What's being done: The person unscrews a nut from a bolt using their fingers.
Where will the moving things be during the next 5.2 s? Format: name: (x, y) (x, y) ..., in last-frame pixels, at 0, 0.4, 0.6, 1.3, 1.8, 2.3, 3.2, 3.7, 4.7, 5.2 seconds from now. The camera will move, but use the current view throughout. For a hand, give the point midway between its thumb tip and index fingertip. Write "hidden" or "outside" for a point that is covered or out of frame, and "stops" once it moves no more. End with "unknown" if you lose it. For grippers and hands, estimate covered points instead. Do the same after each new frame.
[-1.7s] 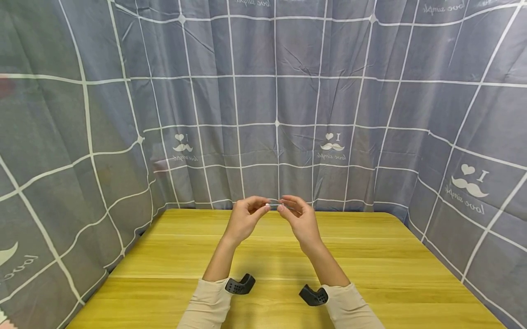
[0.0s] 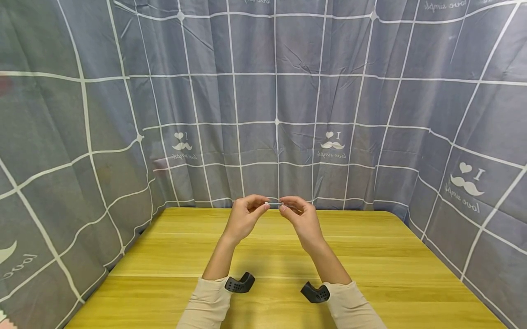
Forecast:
silver metal bolt: (274, 203) (274, 203) (274, 203) (275, 204) (274, 205) (274, 205) (274, 204) (274, 204) (261, 226) (256, 237)
small metal nut: (282, 203) (282, 203) (283, 203) (284, 203) (282, 204) (283, 205) (283, 203) (284, 203) (318, 229) (322, 237)
left hand: (266, 205) (267, 205) (266, 205) (268, 206) (267, 207) (267, 207) (266, 206) (265, 206) (253, 229) (249, 236)
right hand: (277, 204) (279, 202) (278, 204) (279, 204) (278, 205) (277, 205) (278, 205) (280, 204) (315, 230) (318, 238)

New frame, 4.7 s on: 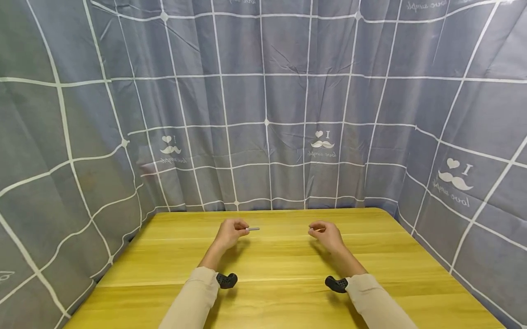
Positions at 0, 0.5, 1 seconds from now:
silver metal bolt: (253, 228) (249, 239) (248, 238)
right hand: (307, 229) (311, 238) (310, 239)

